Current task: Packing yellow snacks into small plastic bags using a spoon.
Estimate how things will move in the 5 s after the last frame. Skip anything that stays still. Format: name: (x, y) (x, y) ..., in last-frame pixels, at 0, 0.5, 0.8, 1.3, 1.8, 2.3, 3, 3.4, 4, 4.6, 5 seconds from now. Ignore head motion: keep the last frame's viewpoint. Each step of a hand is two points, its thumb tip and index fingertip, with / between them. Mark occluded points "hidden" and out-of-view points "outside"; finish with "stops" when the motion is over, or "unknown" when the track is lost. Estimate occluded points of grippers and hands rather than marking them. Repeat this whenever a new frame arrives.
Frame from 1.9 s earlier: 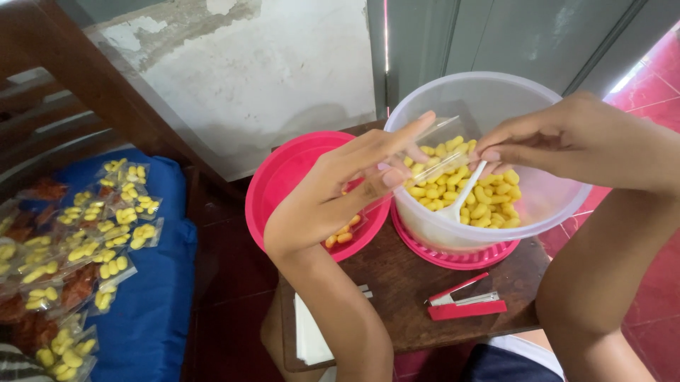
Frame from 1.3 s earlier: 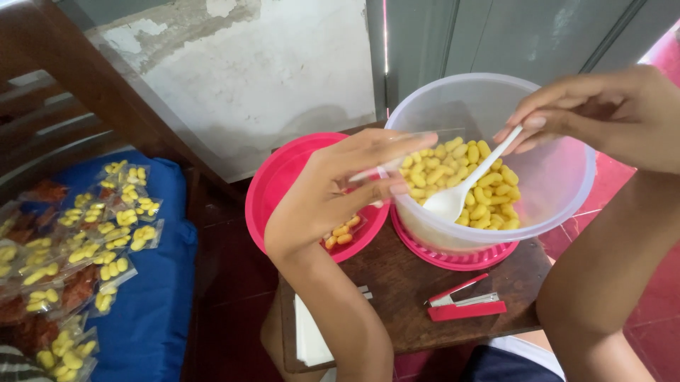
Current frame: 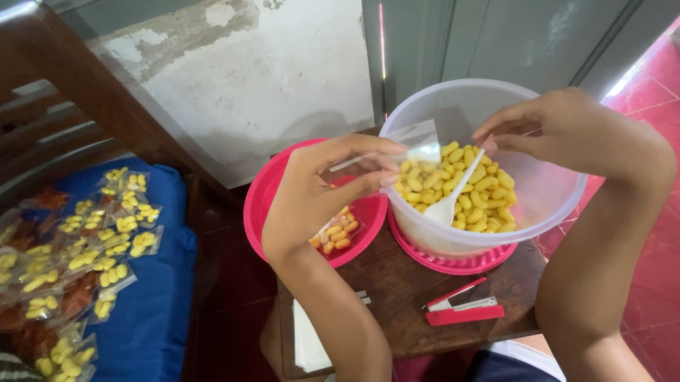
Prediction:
white plastic spoon: (459, 188) (471, 201) stops
small clear plastic bag: (404, 152) (411, 139) (427, 141) (442, 129) (461, 122) (458, 125) (460, 78) (444, 87) (454, 128) (441, 121) (438, 135)
left hand: (393, 176)/(401, 154) (401, 167)/(407, 155) (415, 165)/(423, 144) (427, 156)/(426, 119) (450, 158)/(450, 122) (434, 131)/(441, 127) (445, 100)/(446, 98) (431, 107)/(435, 104) (423, 121)/(414, 48) (421, 127)/(412, 105) (417, 135)/(428, 120)
right hand: (495, 142)/(473, 146) (488, 144)/(465, 107) (467, 153)/(459, 104) (465, 135)/(482, 90) (472, 141)/(488, 109) (478, 122)/(478, 118) (506, 71)/(499, 80) (484, 98)/(472, 98) (506, 127)/(462, 154) (470, 134)/(463, 125) (474, 153)/(451, 130)

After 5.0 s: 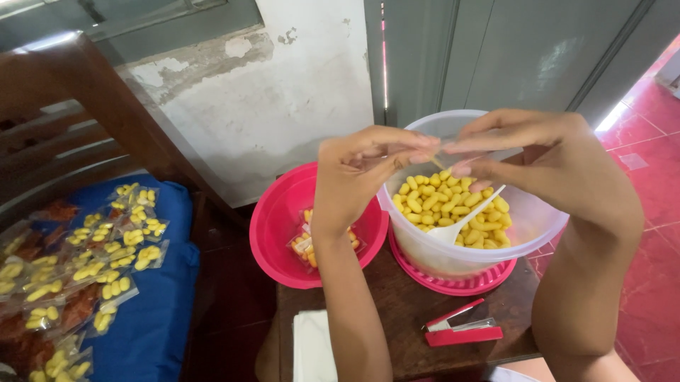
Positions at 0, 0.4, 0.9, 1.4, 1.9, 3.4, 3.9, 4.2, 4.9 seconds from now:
white plastic spoon: (467, 218) (467, 218) (467, 218) (467, 218) (467, 218) (478, 185) (495, 148) (487, 162) (476, 188)
small clear plastic bag: (436, 155) (440, 150) (443, 157) (423, 172) (410, 158) (416, 159) (417, 156) (423, 155) (431, 154)
left hand: (417, 153)/(426, 141) (416, 151)/(420, 132) (391, 163)/(419, 156) (428, 182)/(438, 156) (391, 165)/(400, 153) (394, 168)/(404, 153) (402, 165)/(412, 150) (406, 163)/(415, 151) (414, 163)/(425, 149)
right hand: (468, 172)/(447, 151) (460, 179)/(446, 132) (460, 180)/(442, 150) (459, 181)/(435, 165) (510, 163)/(493, 156) (501, 186)/(501, 187) (517, 149)/(514, 135) (511, 156)/(502, 146) (493, 181)/(486, 197)

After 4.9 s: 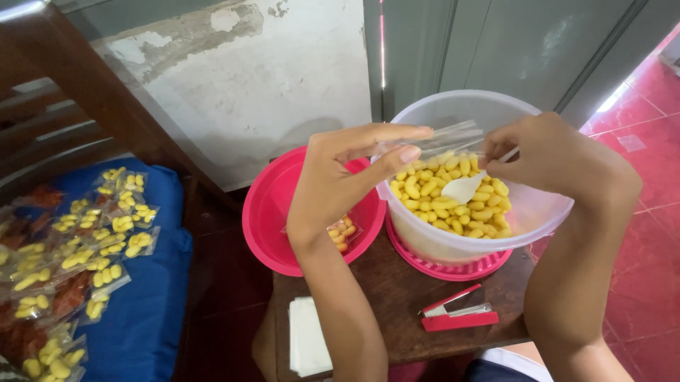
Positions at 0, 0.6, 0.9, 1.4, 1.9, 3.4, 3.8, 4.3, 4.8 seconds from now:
white plastic spoon: (479, 176) (465, 192) (474, 194) (467, 199) (465, 202) (465, 199) (466, 188) (489, 172) (547, 148)
long yellow snack piece: hidden hidden hidden hidden hidden (441, 225) (434, 215) (443, 200) (492, 171)
right hand: (496, 168)/(488, 185) (480, 180)/(459, 188) (488, 184)/(472, 191) (484, 184)/(463, 198) (476, 184)/(469, 201) (491, 167)/(471, 186) (499, 161)/(474, 168) (535, 144)/(509, 147) (613, 120)/(583, 123)

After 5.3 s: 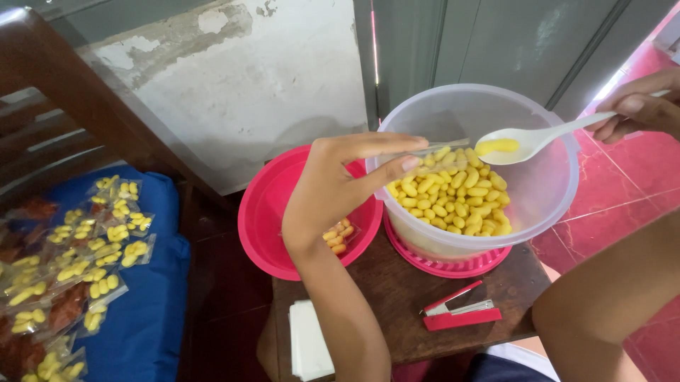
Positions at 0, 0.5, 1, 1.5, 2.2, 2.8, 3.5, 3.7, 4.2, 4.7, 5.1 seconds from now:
white plastic spoon: (556, 131) (551, 136) (520, 139) (500, 128) (477, 89) (465, 66) (469, 79) (464, 82) (464, 87) (465, 80) (461, 82)
small clear plastic bag: (427, 155) (433, 156) (432, 157) (418, 146) (400, 97) (406, 84) (397, 89) (400, 91) (400, 96) (397, 93) (404, 93)
long yellow snack piece: (497, 146) (490, 153) (462, 157) (441, 141) (426, 99) (409, 92) (398, 104) (400, 107) (398, 114) (387, 111) (394, 113)
left hand: (416, 165)/(423, 143) (428, 162)/(435, 144) (429, 166)/(435, 143) (417, 159)/(421, 135) (399, 119)/(357, 55) (398, 109)/(382, 69) (389, 105)/(369, 68) (392, 107)/(374, 68) (392, 115)/(374, 72) (386, 113)/(371, 72) (396, 114)/(381, 73)
right hand: (617, 104)/(587, 131) (608, 106)/(582, 119) (575, 107)/(557, 114) (552, 103)/(539, 103) (529, 76)/(522, 67) (554, 68)/(511, 72) (566, 66)/(526, 85) (566, 82)/(511, 84) (562, 79)/(512, 88) (564, 60)/(525, 84) (566, 79)/(518, 88)

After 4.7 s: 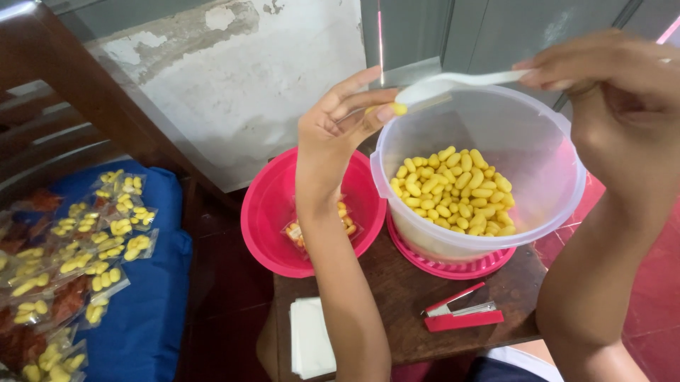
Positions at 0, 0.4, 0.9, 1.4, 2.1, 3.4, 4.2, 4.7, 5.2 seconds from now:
white plastic spoon: (472, 80) (468, 81) (478, 84) (502, 59) (468, 171) (450, 200) (455, 195) (466, 170) (461, 165)
small clear plastic bag: (403, 91) (411, 92) (408, 92) (383, 82) (380, 81) (391, 92) (382, 89) (394, 97) (386, 97)
long yellow snack piece: (393, 109) (400, 111) (389, 109) (377, 106) (374, 106) (387, 114) (385, 113) (393, 118) (385, 117)
left hand: (391, 111)/(378, 70) (402, 112)/(387, 71) (399, 110)/(385, 67) (371, 99)/(358, 61) (369, 106)/(368, 90) (384, 116)/(370, 78) (379, 114)/(366, 69) (388, 119)/(377, 74) (381, 117)/(371, 76)
right hand: (572, 60)/(532, 84) (573, 80)/(525, 88) (572, 62)/(538, 89) (601, 33)/(571, 63) (500, 152)/(479, 157) (463, 185)/(448, 195) (478, 185)/(455, 183) (505, 136)/(477, 147) (492, 132)/(469, 141)

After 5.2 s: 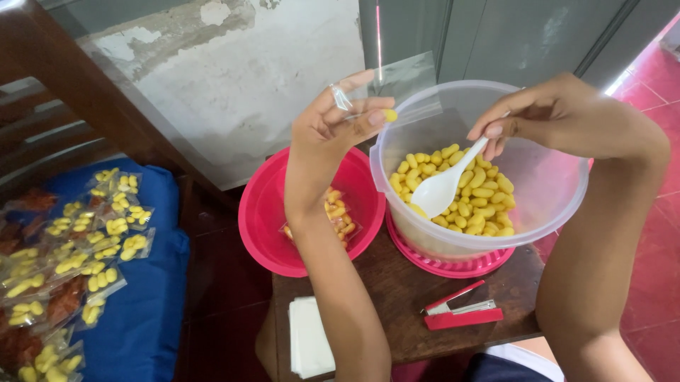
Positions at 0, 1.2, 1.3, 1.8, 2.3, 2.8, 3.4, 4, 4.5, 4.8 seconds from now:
white plastic spoon: (463, 163) (494, 125) (499, 120) (511, 85) (496, 81) (477, 77) (492, 63) (469, 74) (464, 74) (458, 75)
small clear plastic bag: (388, 94) (390, 104) (389, 105) (387, 109) (395, 113) (400, 110) (387, 98) (389, 101) (368, 94) (369, 92)
long yellow snack piece: (387, 116) (386, 124) (386, 125) (386, 128) (395, 127) (400, 126) (389, 119) (393, 122) (375, 115) (377, 112)
short yellow snack piece: (418, 210) (465, 164) (475, 151) (468, 109) (446, 109) (424, 105) (400, 107) (393, 109) (374, 103) (375, 100)
left hand: (383, 115)/(372, 73) (381, 125)/(372, 81) (381, 126)/(372, 82) (381, 124)/(371, 85) (389, 124)/(380, 89) (394, 126)/(386, 89) (384, 122)/(378, 85) (387, 121)/(382, 83) (373, 110)/(369, 97) (375, 109)/(372, 92)
right hand: (495, 130)/(471, 140) (521, 87)/(507, 82) (528, 78)/(516, 72) (562, 35)/(556, 39) (537, 38)/(530, 41) (522, 41)/(526, 33) (568, 28)/(566, 37) (526, 59)/(517, 63) (521, 61)/(513, 71) (519, 64)/(506, 72)

